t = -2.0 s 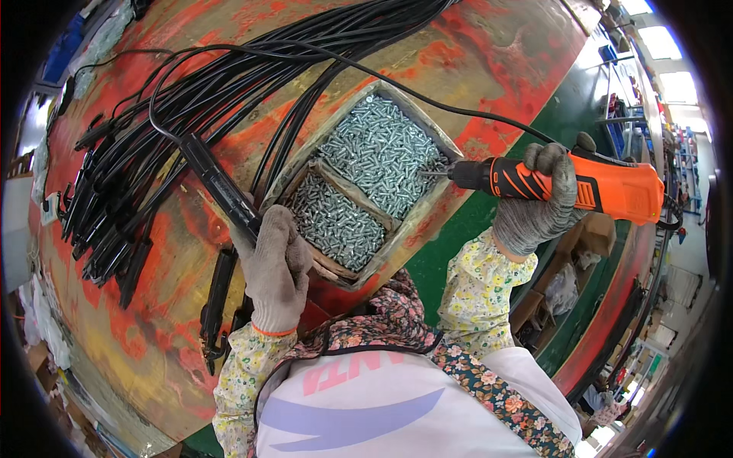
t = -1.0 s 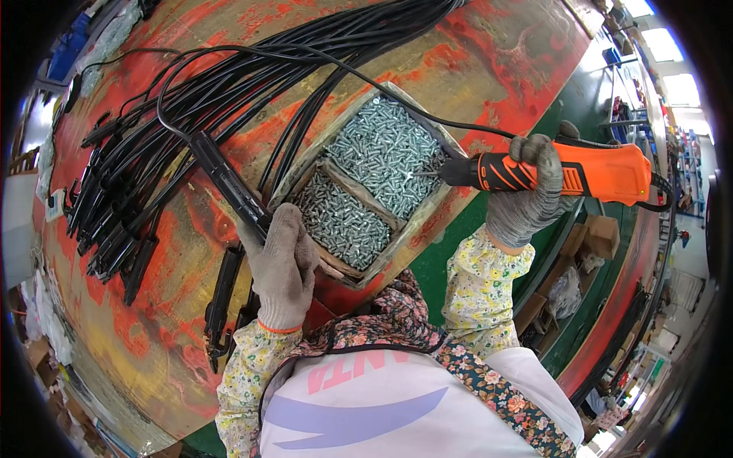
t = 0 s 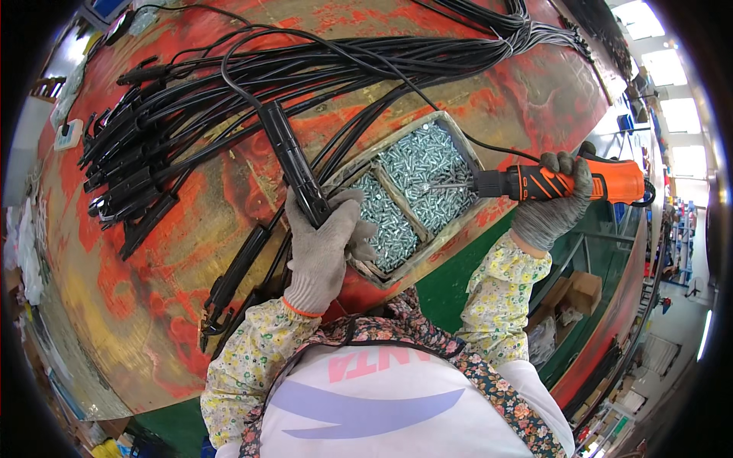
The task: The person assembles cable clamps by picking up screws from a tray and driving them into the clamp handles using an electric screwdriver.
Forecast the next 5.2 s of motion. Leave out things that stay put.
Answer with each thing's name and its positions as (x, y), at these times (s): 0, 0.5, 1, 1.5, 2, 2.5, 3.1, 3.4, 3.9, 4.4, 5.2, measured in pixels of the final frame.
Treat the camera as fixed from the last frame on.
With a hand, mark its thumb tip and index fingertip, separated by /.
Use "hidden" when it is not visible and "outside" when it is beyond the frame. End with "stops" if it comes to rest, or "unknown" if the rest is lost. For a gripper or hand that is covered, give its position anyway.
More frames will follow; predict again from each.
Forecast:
orange electric screwdriver: (567, 183) (544, 170) (473, 152) (478, 154) (471, 178) (378, 143) (425, 129) (597, 172) (403, 137) (403, 166) (403, 166)
black cable clamp: (298, 169) (300, 166) (303, 164) (305, 163) (314, 161) (325, 164) (319, 152) (212, 233) (145, 253) (142, 259) (142, 259)
black cable clamp: (233, 278) (233, 278) (233, 278) (233, 278) (233, 278) (233, 278) (233, 278) (233, 278) (233, 278) (236, 280) (236, 239)
small silver screw: (426, 187) (390, 192) (320, 209) (324, 206) (294, 216) (264, 216) hidden hidden hidden hidden hidden
left hand: (355, 205)/(325, 189) (356, 205)/(320, 184) (354, 210)/(320, 180) (358, 211)/(321, 186) (362, 205)/(319, 186) (359, 214)/(321, 195) (359, 206)/(327, 184) (217, 278)/(192, 244) (127, 278)/(117, 257) (212, 332)/(204, 330) (191, 239)/(184, 198)
right hand: (585, 168)/(584, 147) (580, 152)/(571, 126) (504, 125)/(494, 98) (505, 132)/(500, 103) (489, 187)/(493, 62) (373, 145)/(400, 58) (368, 127)/(393, 45) (588, 163)/(595, 113) (419, 155)/(412, 122) (283, 309)/(262, 267) (210, 111)/(187, 139)

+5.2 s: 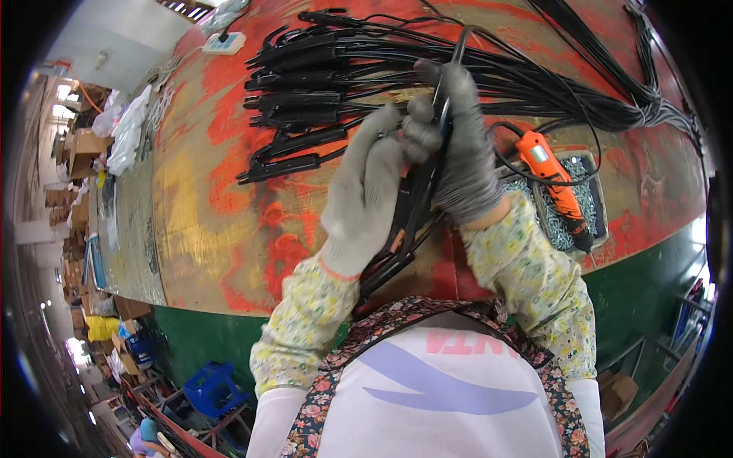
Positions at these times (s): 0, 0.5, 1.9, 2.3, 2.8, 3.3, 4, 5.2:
orange electric screwdriver: (554, 185) (554, 185) (663, 201) (639, 222) (626, 234) (632, 235) (619, 207) (630, 220)
black cable clamp: (421, 177) (466, 138) (471, 149) (486, 141) (494, 144) stops
left hand: (400, 152)/(397, 120) (471, 177)/(456, 112) (503, 214)/(499, 185) (509, 176)/(506, 185) (523, 189)/(503, 173) (525, 191)/(505, 178) (470, 152)/(502, 176) (482, 160)/(509, 191)
right hand: (473, 64)/(432, 74) (482, 57)/(482, 69) (673, 199)/(660, 162) (649, 241)/(646, 204) (619, 234)/(628, 196) (637, 236)/(643, 201) (642, 201)/(638, 172) (627, 201)/(657, 186)

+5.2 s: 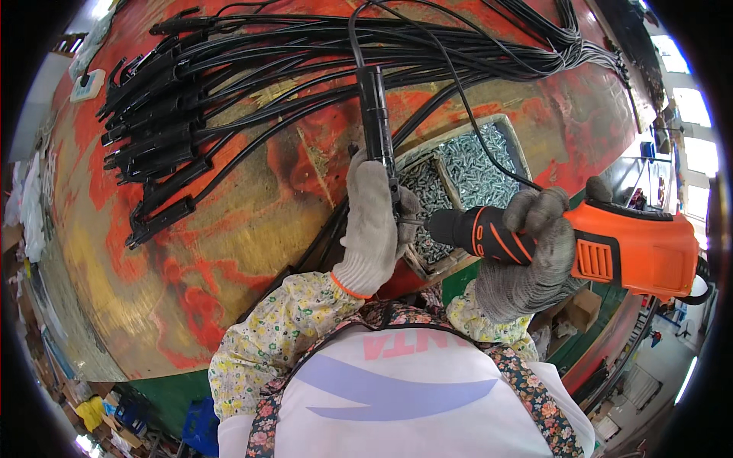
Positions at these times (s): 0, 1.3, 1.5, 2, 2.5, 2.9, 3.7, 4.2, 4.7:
orange electric screwdriver: (567, 240) (603, 222) (599, 217) (597, 199) (555, 170) (552, 173) (541, 171) (583, 200) (570, 207)
small silver screw: hidden hidden hidden (458, 179) (386, 185) (381, 182) (384, 189) (387, 192) (392, 196)
left hand: (362, 163)/(404, 184) (407, 190)/(390, 181) (406, 194)/(391, 182) (416, 193)/(392, 169) (413, 196)/(390, 170) (413, 193)/(404, 183) (420, 202)/(384, 169) (404, 178)/(391, 171) (422, 199)/(375, 167)
right hand: (562, 209)/(599, 168) (604, 208)/(614, 190) (600, 200)/(616, 182) (623, 194)/(619, 167) (588, 156)/(581, 122) (583, 166)/(578, 121) (570, 161)/(562, 120) (617, 197)/(618, 152) (594, 211)/(605, 142)

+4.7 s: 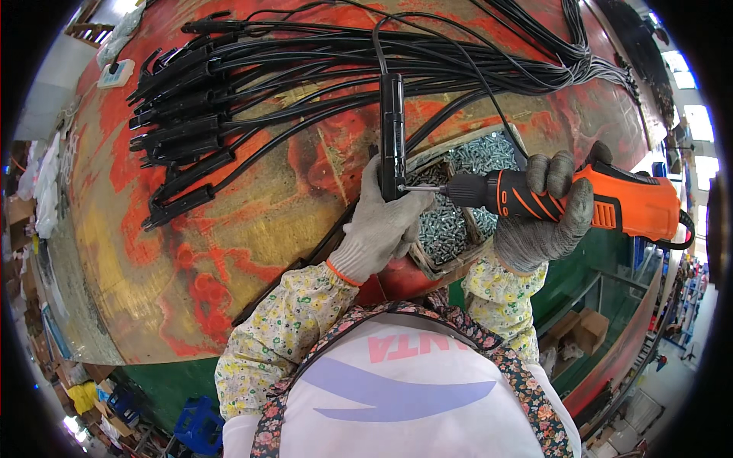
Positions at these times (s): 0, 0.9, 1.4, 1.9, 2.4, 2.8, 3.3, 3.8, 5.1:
orange electric screwdriver: (567, 197) (557, 183) (560, 168) (539, 134) (481, 146) (492, 161) stops
black cable clamp: (393, 140) (401, 144) (398, 136) (207, 185) (180, 212) stops
black cable clamp: hidden hidden hidden (278, 293) (285, 286) (258, 262) (316, 181) (324, 148) (322, 110)
left hand: (430, 200)/(389, 171) (429, 198)/(390, 169) (432, 190)/(392, 157) (191, 208)/(184, 179) (285, 337)/(275, 321) (229, 321)/(225, 326) (278, 225)/(259, 178) (283, 169)/(254, 114) (371, 166)/(323, 123)
right hand: (589, 199)/(600, 138) (548, 151)/(583, 115) (553, 145)/(553, 123) (535, 152)/(550, 112) (489, 202)/(489, 163) (309, 267)/(291, 249) (284, 52)/(269, 75) (322, 14)/(308, 42) (371, 101)/(402, 29)

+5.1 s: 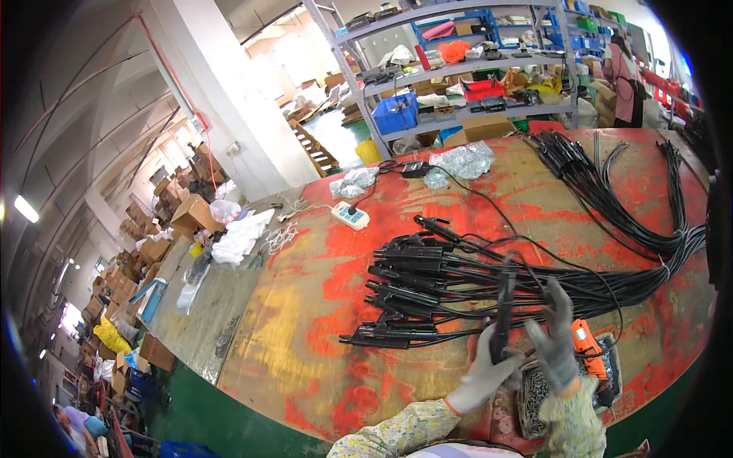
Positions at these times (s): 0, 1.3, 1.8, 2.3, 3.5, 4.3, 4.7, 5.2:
orange electric screwdriver: (591, 355) (605, 350) (644, 382) (629, 389) (626, 361) (616, 370) (605, 370) (607, 363)
black cable clamp: (503, 318) (529, 338) (527, 349) (531, 348) (533, 350) (536, 352) stops
small silver screw: hidden hidden hidden hidden (529, 377) (533, 368) (532, 361) (529, 362)
left hand: (521, 359)/(502, 327) (533, 380)/(535, 382) (539, 378)/(533, 379) (544, 380)/(534, 374) (545, 389)/(534, 373) (547, 391)/(523, 367) (550, 387)/(523, 366) (546, 391)/(523, 373)
right hand: (533, 320)/(556, 281) (608, 363)/(613, 346) (651, 370)/(662, 344) (620, 382)/(640, 356) (639, 344)/(644, 324) (616, 364)/(638, 318) (598, 366)/(627, 316) (598, 351)/(626, 312)

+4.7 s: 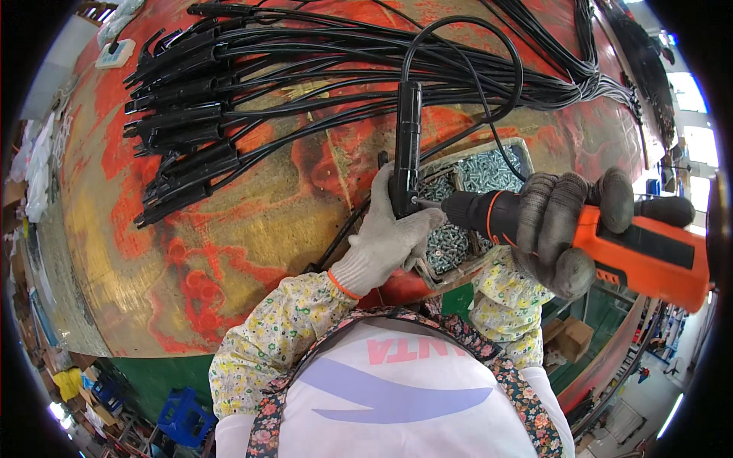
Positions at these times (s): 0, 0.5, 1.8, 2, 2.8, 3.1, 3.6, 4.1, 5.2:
orange electric screwdriver: (573, 235) (567, 214) (613, 226) (606, 225) (583, 234) (579, 237) (580, 240) (579, 220) (562, 215)
black cable clamp: (407, 151) (403, 154) (387, 147) (387, 147) (390, 147) (390, 147) (391, 147) (397, 155) (390, 149)
small silver screw: (415, 199) (406, 194) (393, 197) (390, 198) (395, 198) (396, 196) (397, 196) hidden hidden
left hand: (444, 213)/(387, 172) (438, 218)/(389, 182) (425, 207)/(398, 176) (423, 207)/(398, 179) (428, 208)/(401, 183) (429, 209)/(402, 184) (430, 205)/(402, 180) (367, 166)/(414, 190) (430, 213)/(406, 179)
right hand: (572, 238)/(619, 152) (565, 200)/(605, 138) (610, 207)/(627, 192) (602, 206)/(621, 193) (581, 226)/(597, 189) (577, 225)/(593, 192) (579, 236)/(598, 199) (613, 218)/(612, 177) (590, 207)/(594, 173)

